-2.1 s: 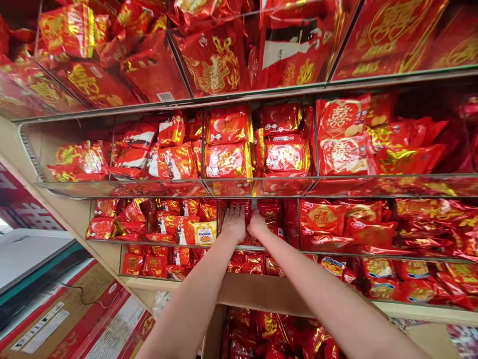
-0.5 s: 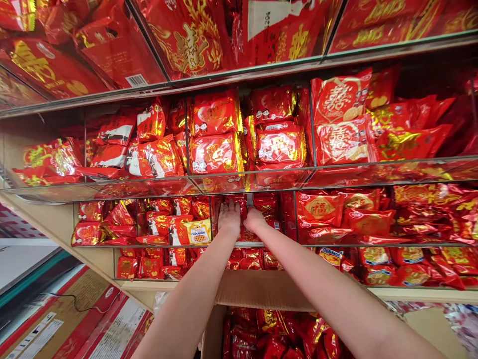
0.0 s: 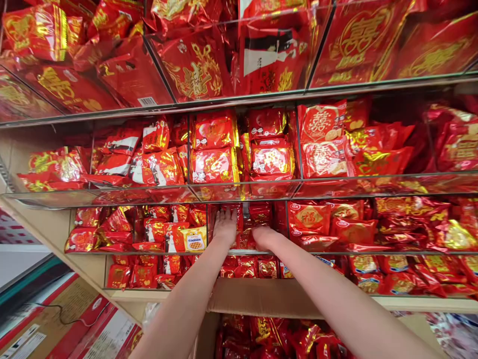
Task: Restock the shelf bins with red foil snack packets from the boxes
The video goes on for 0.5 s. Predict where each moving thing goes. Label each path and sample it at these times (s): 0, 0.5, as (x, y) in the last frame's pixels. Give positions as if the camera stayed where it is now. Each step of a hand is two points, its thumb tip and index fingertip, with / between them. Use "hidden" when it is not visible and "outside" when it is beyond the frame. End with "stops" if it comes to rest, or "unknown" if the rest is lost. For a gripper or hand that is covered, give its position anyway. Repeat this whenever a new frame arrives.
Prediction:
right hand: (256, 248)/(253, 240) (260, 239)/(254, 223)

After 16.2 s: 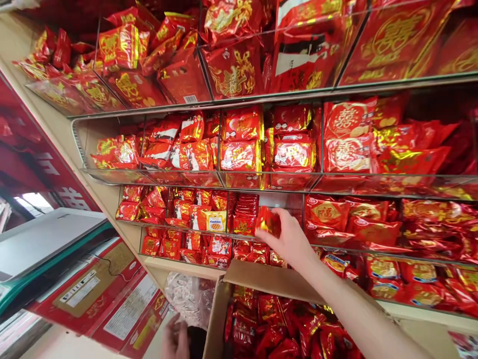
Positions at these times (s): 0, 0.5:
stack of red foil snack packets: (267, 222) (296, 321)
right hand: (259, 231)/(271, 212) (315, 308)/(308, 295)

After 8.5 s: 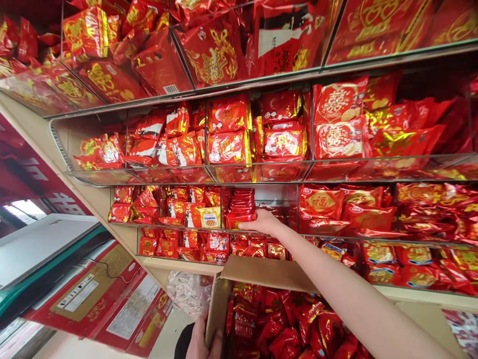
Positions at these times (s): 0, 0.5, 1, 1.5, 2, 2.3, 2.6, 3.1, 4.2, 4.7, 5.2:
red and gold foil snack packet: hidden hidden hidden hidden hidden hidden (292, 318) (309, 345) (291, 344) stops
left hand: (216, 329)/(212, 313) (215, 327)/(211, 312) (219, 325)/(208, 303) (250, 242)/(250, 220) (257, 222)/(258, 210) (269, 274)/(283, 260) (269, 338)/(265, 306) (288, 319)/(293, 315) unknown
right hand: (241, 228)/(250, 224) (240, 225)/(251, 220) (267, 325)/(272, 329) outside/(288, 349) (303, 356)/(294, 355) (293, 305)/(294, 290) (293, 323)/(290, 315) (328, 329)/(325, 342) outside/(296, 332) unknown

